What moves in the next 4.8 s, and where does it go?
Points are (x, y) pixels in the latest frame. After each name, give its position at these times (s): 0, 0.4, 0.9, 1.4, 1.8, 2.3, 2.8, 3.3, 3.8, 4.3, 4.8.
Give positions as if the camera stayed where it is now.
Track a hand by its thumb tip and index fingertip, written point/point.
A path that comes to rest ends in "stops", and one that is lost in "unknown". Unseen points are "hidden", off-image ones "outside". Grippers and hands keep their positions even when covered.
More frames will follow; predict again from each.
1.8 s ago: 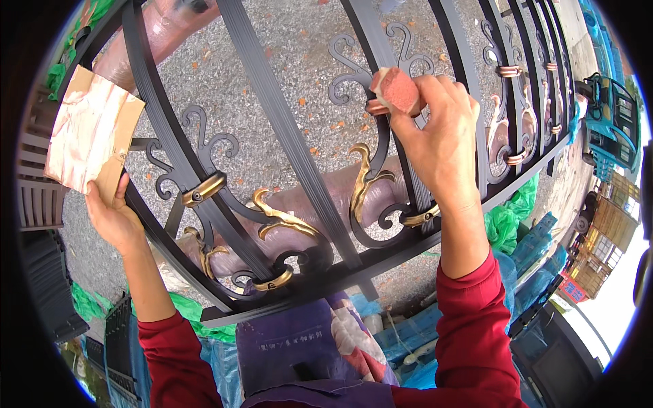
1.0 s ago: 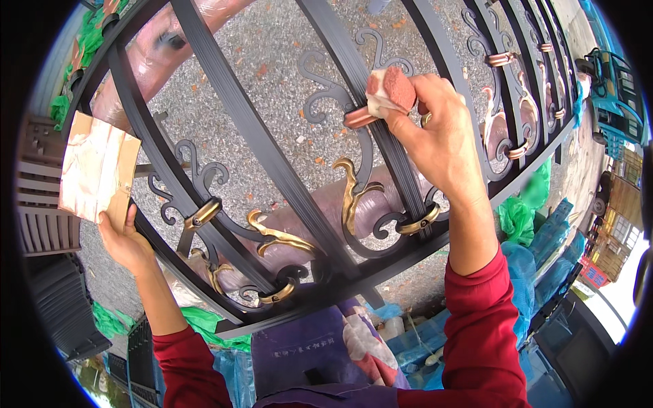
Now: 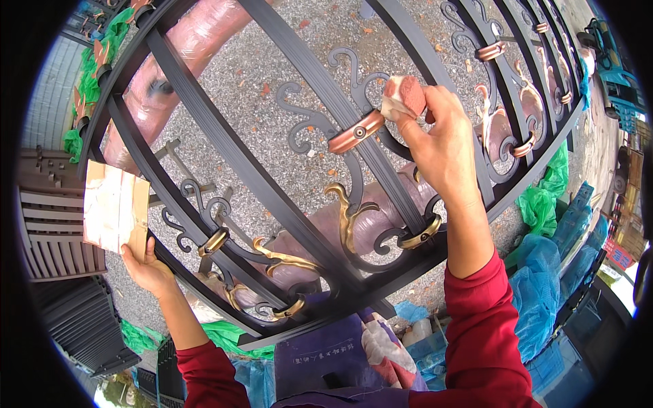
cardboard palette with copper paint: (115, 208) (114, 208) (114, 209) (114, 209) (114, 208) (116, 205) (118, 199) (221, 241) (255, 255) (249, 247) (156, 238)
paint-stained sponge: (403, 98) (409, 115) (390, 139) (418, 111) (401, 115) (398, 114) (442, 136) (349, 269) (299, 247) (305, 276) (357, 203)
left hand: (121, 247)/(126, 236) (121, 247)/(126, 237) (121, 247)/(125, 236) (121, 247)/(125, 236) (121, 246)/(125, 235) (122, 245)/(126, 236) (125, 237)/(131, 226) (216, 286)/(233, 277) (254, 301)/(265, 283) (249, 299)/(259, 285) (168, 278)/(171, 264)
right hand: (400, 118)/(411, 105) (404, 127)/(410, 108) (403, 140)/(395, 122) (420, 122)/(415, 103) (410, 124)/(404, 104) (400, 130)/(407, 110) (428, 151)/(446, 137) (328, 278)/(341, 254) (295, 257)/(298, 242) (305, 279)/(304, 268) (366, 213)/(363, 200)

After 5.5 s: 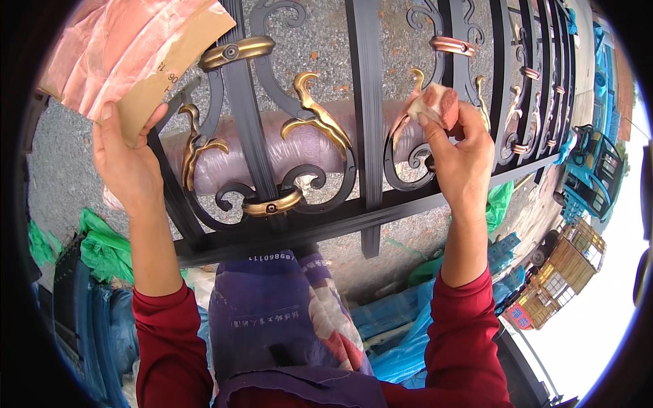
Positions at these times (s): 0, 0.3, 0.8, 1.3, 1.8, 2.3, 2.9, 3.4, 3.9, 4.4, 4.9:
cardboard palette with copper paint: (133, 53) (135, 50) (137, 44) (134, 43) (134, 37) (137, 37) (136, 37) (137, 39) (138, 40) (137, 45) (140, 46)
paint-stained sponge: (433, 106) (427, 140) (434, 141) (419, 131) (414, 134) (428, 127) (442, 117) (451, 136) (447, 122) (453, 64) (432, 60)
right hand: (425, 123)/(435, 111) (419, 153)/(430, 144) (422, 152)/(431, 143) (411, 147)/(421, 141) (404, 148)/(415, 146) (417, 134)/(427, 132) (432, 123)/(445, 120) (437, 137)/(445, 145) (437, 131)/(447, 129) (458, 71)/(455, 51) (446, 64)/(440, 49)

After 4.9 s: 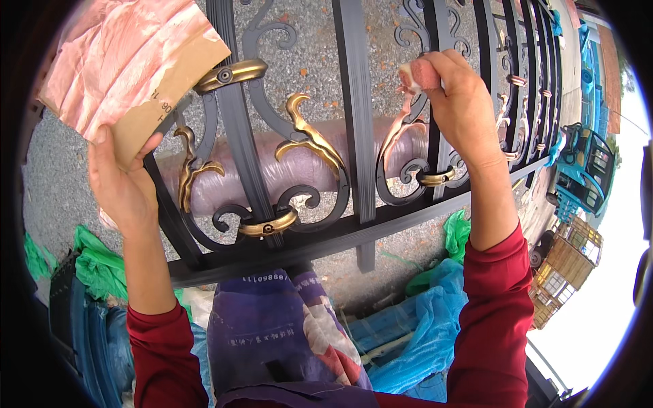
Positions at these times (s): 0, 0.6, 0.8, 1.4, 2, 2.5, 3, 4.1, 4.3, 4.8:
cardboard palette with copper paint: (133, 65) (134, 66) (132, 67) (139, 61) (129, 67) (598, 174) hidden (493, 51) (483, 47) outside
paint-stained sponge: (418, 75) (418, 77) (427, 89) (413, 87) (409, 231) (440, 252) (455, 247) (532, 79) (521, 86) (495, 160)
left hand: (99, 132)/(115, 119) (101, 130)/(115, 115) (99, 132)/(114, 116) (104, 126)/(119, 114) (102, 130)/(115, 118) (593, 220)/(577, 210) unknown
right hand: (433, 78)/(426, 64) (425, 92)/(427, 77) (431, 97)/(432, 84) (416, 90)/(423, 79) (398, 238)/(407, 225) (433, 264)/(443, 257) (450, 253)/(462, 254) (529, 76)/(531, 74) (513, 90)/(519, 83) (489, 161)/(490, 159)

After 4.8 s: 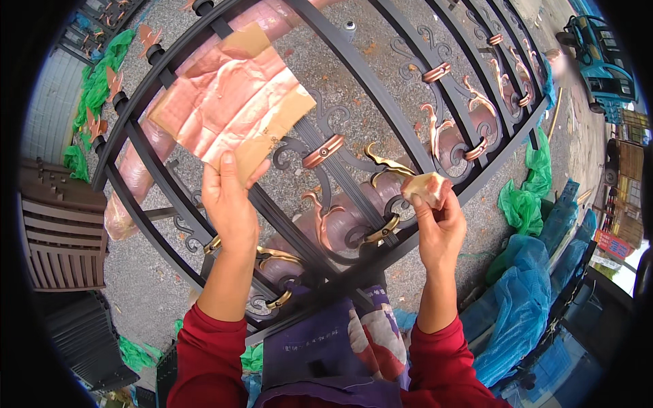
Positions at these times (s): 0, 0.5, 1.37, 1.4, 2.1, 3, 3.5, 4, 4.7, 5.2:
cardboard palette with copper paint: (233, 105) (215, 77) (215, 88) (216, 86) (220, 88) stops
paint-stained sponge: (425, 190) (381, 141) (403, 149) (406, 145) (407, 153) (413, 149) (404, 157) (414, 161) (426, 188) (410, 190)
left hand: (225, 154)/(238, 148) (203, 117)/(212, 106) (202, 119)/(215, 111) stops
right hand: (415, 197)/(422, 191) (380, 154)/(390, 145) (396, 157)/(405, 152) (399, 156)/(407, 152) (403, 162)/(414, 159) (409, 160)/(420, 157) (401, 168)/(413, 169) (409, 171)/(422, 173) (423, 190)/(428, 183) (415, 194)/(414, 180)

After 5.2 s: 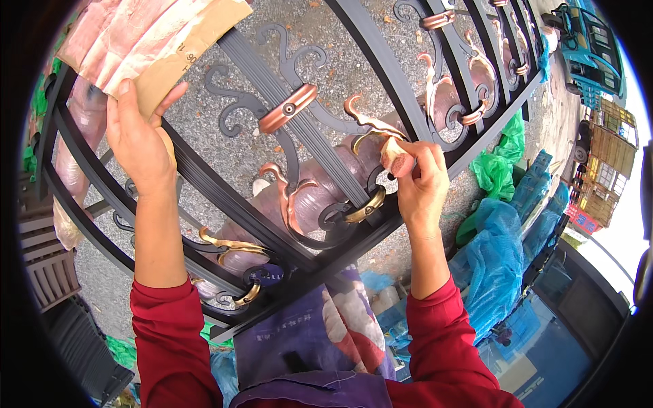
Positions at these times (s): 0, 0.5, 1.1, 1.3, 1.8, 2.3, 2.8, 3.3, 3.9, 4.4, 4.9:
paint-stained sponge: (397, 157) (417, 152) (395, 148) (388, 147) (371, 164) (423, 160) (424, 153) (402, 174) (414, 165) (418, 177) (386, 151)
right hand: (402, 162)/(403, 146) (414, 157)/(419, 144) (397, 147)/(400, 143) (382, 151)/(393, 147) (375, 164)/(376, 149) (413, 164)/(418, 160) (410, 161)/(420, 157) (398, 174)/(405, 168) (415, 164)/(418, 155) (416, 175)/(422, 166) (391, 152)/(393, 143)

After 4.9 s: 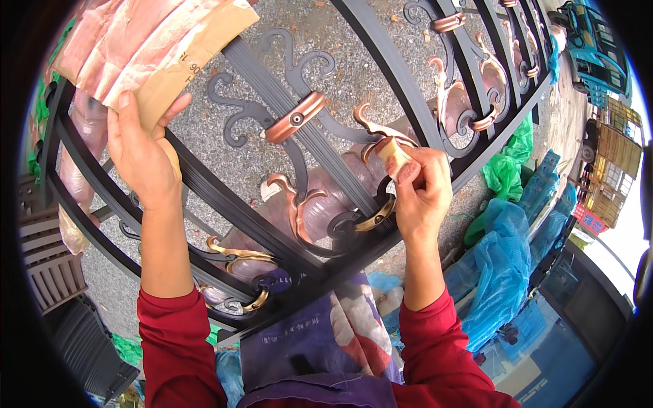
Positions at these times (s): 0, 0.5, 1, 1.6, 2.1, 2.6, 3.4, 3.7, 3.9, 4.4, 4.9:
cardboard palette with copper paint: (152, 44) (155, 48) (152, 46) (152, 42) (150, 37) (141, 32) (372, 151) (379, 165) (377, 168) (213, 137) (118, 94)
paint-stained sponge: (397, 159) (409, 133) (401, 115) (428, 117) (454, 178) (430, 192) (460, 171) (451, 149) (424, 177) (444, 207) (379, 225)
left hand: (126, 93)/(142, 75) (127, 95)/(145, 78) (125, 97)/(141, 82) (128, 94)/(143, 76) (124, 89)/(135, 73) (123, 86)/(135, 75) (366, 219)/(361, 195) (377, 229)/(368, 204) (370, 232)/(363, 206) (208, 214)/(219, 198) (124, 97)/(134, 85)
right hand: (403, 160)/(405, 151) (403, 143)/(414, 134) (395, 131)/(405, 115) (417, 130)/(426, 122) (446, 190)/(451, 166) (418, 204)/(426, 184) (440, 185)/(455, 161) (441, 164)/(450, 141) (424, 180)/(433, 163) (426, 215)/(438, 197) (377, 232)/(387, 227)

